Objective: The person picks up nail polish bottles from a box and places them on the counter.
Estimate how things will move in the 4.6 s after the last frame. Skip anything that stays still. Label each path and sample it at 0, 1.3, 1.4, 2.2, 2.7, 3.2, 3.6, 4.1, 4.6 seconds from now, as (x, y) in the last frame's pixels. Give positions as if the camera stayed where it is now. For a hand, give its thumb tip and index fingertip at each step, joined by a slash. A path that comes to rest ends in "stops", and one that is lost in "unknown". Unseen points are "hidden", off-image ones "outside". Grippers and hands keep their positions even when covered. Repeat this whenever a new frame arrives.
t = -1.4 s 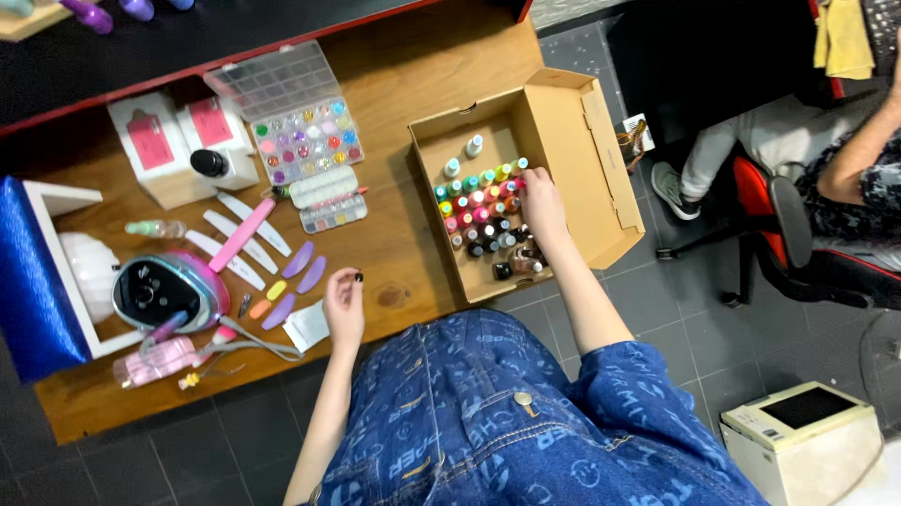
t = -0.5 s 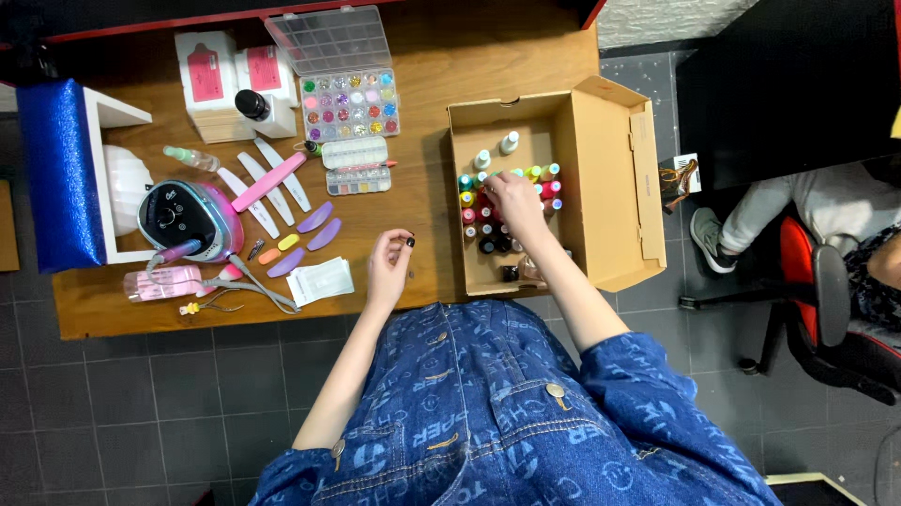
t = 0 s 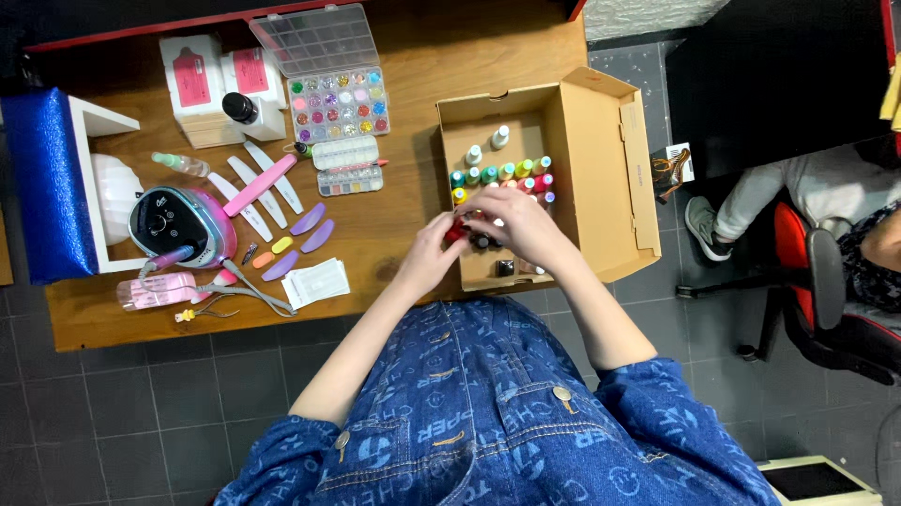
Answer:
red nail polish bottle: (456, 231) (424, 253) (428, 254) (374, 271) (353, 277) (305, 291) (272, 281) (136, 271) (55, 254)
dark brown nail polish bottle: hidden (471, 239) (461, 247) (402, 255) (379, 257) (328, 270) (290, 260) (135, 236) (42, 220)
black nail polish bottle: hidden hidden hidden (511, 225) (507, 205) (481, 162) (478, 144) (217, 49) (16, 2)
white nail polish bottle: (473, 155) (473, 155) (473, 155) (473, 155) (473, 155) (475, 163) (470, 143) (220, 54) (25, 20)
left hand: (467, 243)/(468, 227) (453, 263)/(450, 231) (456, 264)/(453, 230) (404, 272)/(391, 249) (383, 275)/(375, 256) (330, 287)/(326, 270) (295, 277)/(293, 256) (139, 252)/(139, 230) (50, 237)/(53, 216)
right hand: (463, 226)/(458, 213) (480, 228)/(474, 211) (468, 233)/(463, 217) (514, 230)/(510, 221) (524, 181)/(505, 169) (480, 171)/(473, 155) (480, 146)/(480, 129) (233, 61)/(231, 39) (32, 16)/(37, 4)

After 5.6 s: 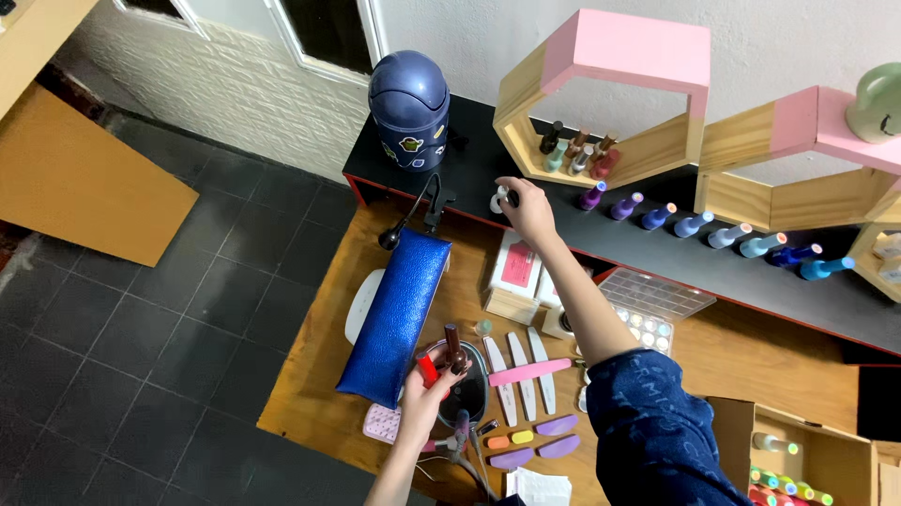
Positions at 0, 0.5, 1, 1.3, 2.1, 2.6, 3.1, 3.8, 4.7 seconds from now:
red nail polish bottle: (428, 371) (427, 375) (429, 371) (429, 372) (432, 369) (442, 367) (541, 424) (567, 480) (408, 378)
dark brown nail polish bottle: (455, 350) (453, 351) (455, 349) (455, 351) (458, 348) (471, 350) (571, 411) (596, 455) (440, 358)
black nail polish bottle: (512, 197) (512, 206) (531, 214) (531, 209) (524, 211) stops
white nail polish bottle: (773, 443) (773, 443) (773, 443) (773, 443) (773, 443) (773, 443) (773, 443) (791, 441) (508, 228)
left hand: (459, 369)/(457, 347) (458, 369)/(456, 349) (461, 368)/(458, 346) (462, 370)/(459, 346) (463, 367)/(460, 344) (483, 372)/(480, 353) (578, 434)/(569, 401) (606, 485)/(592, 446) (449, 376)/(445, 349)
right hand: (505, 201)/(497, 184) (496, 209)/(505, 197) (535, 197)/(529, 207) (524, 200)/(527, 194) (518, 218)/(525, 198) (635, 291)/(645, 282) (798, 459)/(810, 458) (796, 441)/(806, 439) (514, 227)/(519, 213)

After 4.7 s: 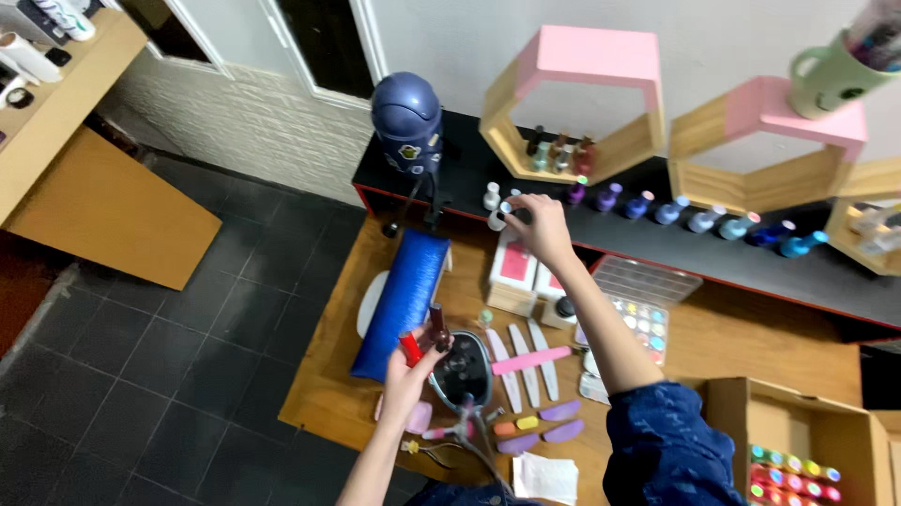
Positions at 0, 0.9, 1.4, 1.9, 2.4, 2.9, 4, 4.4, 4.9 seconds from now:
red nail polish bottle: (411, 349) (392, 330) (415, 296) (443, 303) (437, 321) (438, 317) (488, 298) (567, 216) (564, 213)
dark brown nail polish bottle: (439, 330) (419, 313) (446, 278) (482, 281) (541, 207) stops
white nail polish bottle: (498, 218) (467, 191) stops
left hand: (448, 345)/(444, 324) (419, 324)/(422, 309) (446, 293)/(438, 278) (467, 295)/(471, 289) (448, 326)/(451, 310) (448, 325)/(452, 305) (486, 330)/(474, 298) (455, 343)/(453, 326) (448, 341)/(446, 330)
right hand: (504, 217)/(507, 204) (469, 188)/(472, 182) (451, 255)/(443, 242) (478, 278)/(477, 273) (539, 209)/(543, 196) (538, 211)/(540, 196) (484, 299)/(483, 289) (568, 219)/(569, 199) (567, 216)/(565, 196)

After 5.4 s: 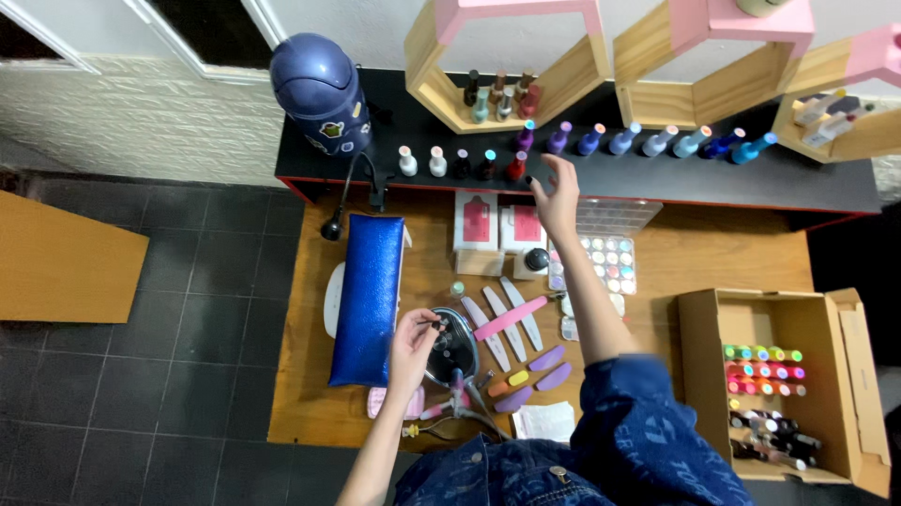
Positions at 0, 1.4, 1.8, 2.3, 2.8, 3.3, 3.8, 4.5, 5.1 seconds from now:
raspberry pink nail polish bottle: hidden (713, 391) (713, 391) (741, 430) (664, 410) (660, 415) (664, 407) (642, 408) (625, 396)
hot pink nail polish bottle: hidden (718, 392) (735, 393) (775, 438) (697, 419) (692, 422) (702, 415) (680, 420) (665, 407)
dusty rose nail polish bottle: hidden hidden hidden hidden (725, 373) (724, 368) (794, 414) (713, 404) (689, 381)
peach pink nail polish bottle: hidden hidden hidden hidden hidden hidden (811, 431) (740, 435) (740, 413)
left hand: (438, 327)/(433, 314) (675, 412)/(679, 400) (697, 412)/(702, 400) (771, 463)/(772, 414) (714, 423)/(708, 412) (710, 427)/(702, 416) (714, 416)/(709, 400) (696, 413)/(679, 390) (679, 399)/(661, 384)
right hand: (532, 180)/(543, 155) (724, 401)/(722, 384) (739, 399)/(732, 386) (801, 453)/(786, 433) (728, 383)/(729, 367) (731, 373)/(726, 365) (814, 417)/(806, 398) (742, 416)/(728, 379) (743, 367)/(707, 352)

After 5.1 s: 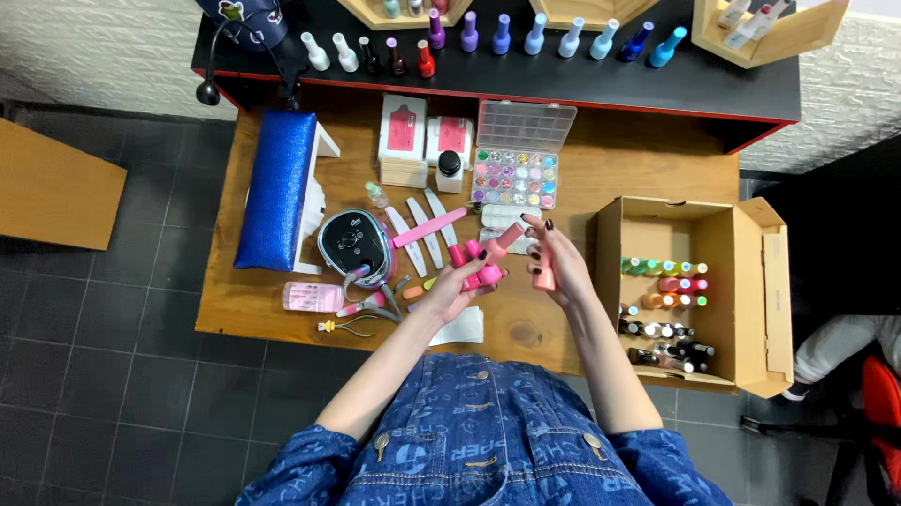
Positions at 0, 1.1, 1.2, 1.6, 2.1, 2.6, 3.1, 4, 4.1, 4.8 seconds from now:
raspberry pink nail polish bottle: (460, 263) (459, 250) (455, 249) (446, 246) (440, 197) (444, 104) (453, 54) (455, 67) (454, 65) (450, 43)
hot pink nail polish bottle: (483, 266) (478, 263) (477, 262) (476, 249) (504, 204) (506, 168) (516, 161) (519, 163) (518, 160) (501, 117)
dusty rose nail polish bottle: (504, 242) (510, 241) (509, 238) (511, 233) (549, 194) (552, 161) (556, 157) (557, 163) (557, 160) (540, 103)
peach pink nail polish bottle: (545, 270) (528, 249) (527, 247) (527, 239) (557, 211) hidden hidden hidden hidden (553, 104)
left hand: (488, 253)/(488, 249) (485, 252)/(488, 250) (485, 253)/(488, 249) (476, 250)/(482, 241) (430, 179)/(448, 177) (456, 106)/(448, 86) (462, 65)/(456, 44) (464, 78)/(455, 58) (462, 79)/(455, 57) (494, 122)/(502, 128)
right hand: (544, 225)/(526, 219) (493, 252)/(482, 228) (491, 249)/(482, 232) (490, 244)/(487, 228) (524, 198)/(525, 185) (523, 161)/(526, 151) (536, 159)/(538, 149) (538, 164)/(542, 152) (535, 163)/(540, 151) (515, 105)/(515, 88)

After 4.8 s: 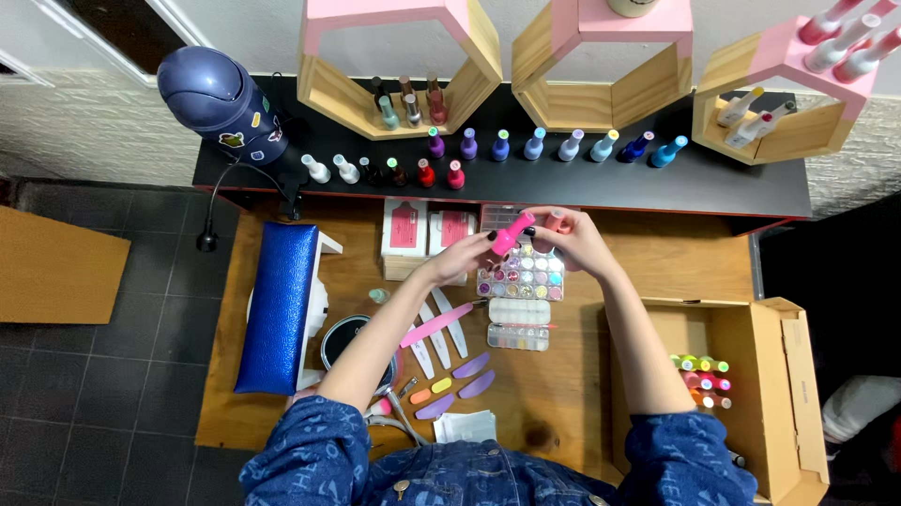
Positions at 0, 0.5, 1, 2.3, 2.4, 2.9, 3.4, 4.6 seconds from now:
hot pink nail polish bottle: (510, 235) (495, 209) (489, 172) (482, 171) stops
dusty rose nail polish bottle: (550, 226) (522, 198) (507, 162) (499, 218) (498, 216) (493, 218) (492, 221) (509, 173)
peach pink nail polish bottle: (565, 228) hidden hidden hidden (527, 208) (534, 216) (536, 213) hidden
left hand: (503, 238)/(510, 235) (479, 246)/(486, 242) (452, 294)/(458, 284) (506, 244)/(494, 224) (504, 246)/(487, 218) (492, 236)/(474, 223) (501, 238)/(483, 216) (468, 265)/(468, 253)
right hand: (525, 230)/(523, 210) (497, 215)/(495, 195) (491, 177)/(490, 157) (492, 202)/(489, 206) (495, 210)/(494, 205) (497, 213)/(500, 199) (505, 213)/(505, 196) (514, 178)/(517, 148)

